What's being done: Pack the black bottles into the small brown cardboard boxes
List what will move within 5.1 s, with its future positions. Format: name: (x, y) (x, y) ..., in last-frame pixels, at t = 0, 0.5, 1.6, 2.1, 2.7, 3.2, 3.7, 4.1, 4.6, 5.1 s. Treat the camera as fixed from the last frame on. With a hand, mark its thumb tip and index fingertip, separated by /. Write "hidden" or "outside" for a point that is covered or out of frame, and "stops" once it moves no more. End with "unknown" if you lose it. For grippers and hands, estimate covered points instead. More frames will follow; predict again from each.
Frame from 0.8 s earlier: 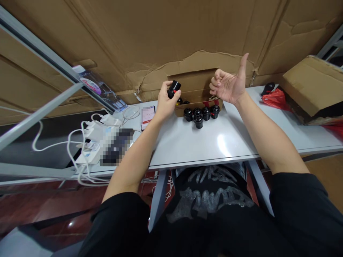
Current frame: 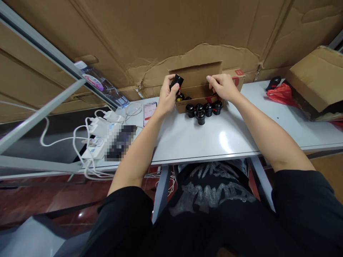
black bottle: (176, 84) hidden (189, 83) (189, 90) (189, 95) (187, 95) (192, 94) stops
black bottle: (190, 111) (190, 111) (190, 111) (190, 111) (190, 111) (190, 111) (190, 110) (184, 115) (177, 94) (179, 82)
right hand: (203, 74)/(207, 90) (201, 80)/(206, 92) (204, 89)/(211, 95) (204, 90)/(209, 97) (204, 91)/(211, 97) (203, 91)/(210, 97) (203, 91)/(210, 97) (201, 91)/(208, 97) (206, 84)/(211, 90) (205, 86)/(211, 91)

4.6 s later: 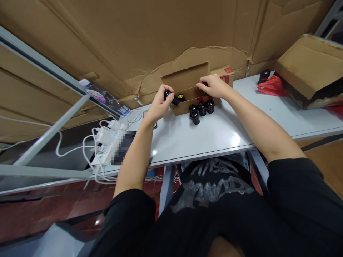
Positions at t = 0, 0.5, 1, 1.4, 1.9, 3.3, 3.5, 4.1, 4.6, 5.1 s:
black bottle: (170, 97) (172, 86) (186, 85) (194, 79) (191, 80) (196, 82) (192, 79) stops
left hand: (174, 93)/(173, 93) (180, 79)/(173, 84) (192, 75)/(186, 76) (198, 71)/(196, 71) (195, 86)/(193, 77) (195, 89)/(196, 82) (194, 86)/(193, 80) stops
right hand: (198, 85)/(203, 90) (197, 87)/(203, 91) (197, 87)/(204, 90) (194, 89)/(201, 86) (191, 90)/(194, 85) (191, 96)/(192, 80) (193, 96)/(192, 79) (193, 94)/(193, 82) stops

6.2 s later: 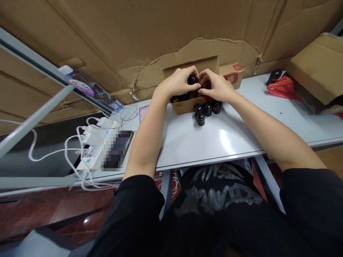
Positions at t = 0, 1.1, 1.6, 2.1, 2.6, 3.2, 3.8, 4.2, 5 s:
black bottle: (193, 81) (193, 88) (194, 92) (193, 93) stops
black bottle: (200, 119) (200, 119) (200, 119) (200, 119) (200, 118) (195, 113) (186, 101) (186, 99) (202, 76)
left hand: (197, 88)/(197, 82) (194, 96)/(197, 90) (194, 99)/(195, 93) (189, 95)/(194, 92) (200, 115)/(198, 111) (191, 119)/(196, 111) (184, 105)/(185, 96) (186, 101)/(183, 95) (174, 91)/(168, 93)
right hand: (198, 94)/(198, 81) (199, 86)/(198, 77) (197, 87)/(198, 85) (200, 87)/(200, 86) (197, 81)/(198, 83) (198, 84)/(196, 86) (183, 98)/(186, 98) (181, 102)/(182, 97) (192, 83)/(195, 73)

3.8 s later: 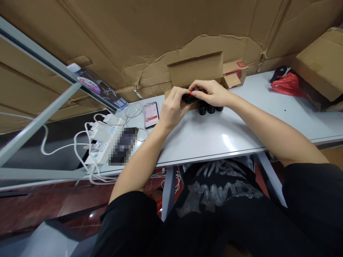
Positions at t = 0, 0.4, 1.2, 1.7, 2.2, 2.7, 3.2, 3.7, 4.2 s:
black bottle: (190, 98) (190, 96) (206, 74) (204, 69) (203, 74) (203, 79) stops
left hand: (188, 102)/(189, 93) (190, 98)/(187, 92) (178, 88)/(172, 90) (179, 97)/(179, 97) (177, 94)/(172, 93) (174, 98)/(173, 94) stops
right hand: (187, 95)/(190, 95) (186, 98)/(186, 94) (196, 80)/(199, 71) (196, 73)/(195, 66) (195, 78)/(194, 74) (194, 88)/(196, 78) (195, 81)/(197, 74) (194, 85)/(198, 76) (194, 84)/(201, 79)

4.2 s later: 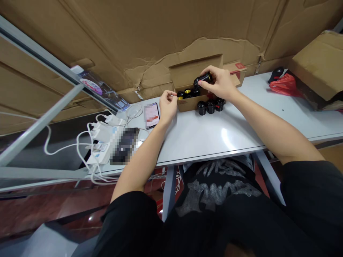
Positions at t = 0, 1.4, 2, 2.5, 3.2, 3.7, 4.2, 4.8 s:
black bottle: (203, 81) (205, 83) (202, 90) (199, 94) hidden hidden hidden hidden
black bottle: (202, 108) (202, 108) (202, 108) (202, 108) (201, 111) (189, 115) (188, 94) (192, 87)
left hand: (175, 98)/(176, 96) (180, 93)/(172, 92) (180, 93)/(172, 92) (179, 95)/(173, 92) (176, 90)/(171, 88) (169, 84)/(165, 87) (179, 88)/(179, 93) (175, 90)/(176, 87)
right hand: (194, 85)/(201, 80) (195, 89)/(203, 84) (198, 94)/(197, 91) (203, 91)/(198, 91) (194, 104)/(197, 102) (188, 116)/(185, 112) (192, 99)/(186, 91) (186, 83)/(187, 82)

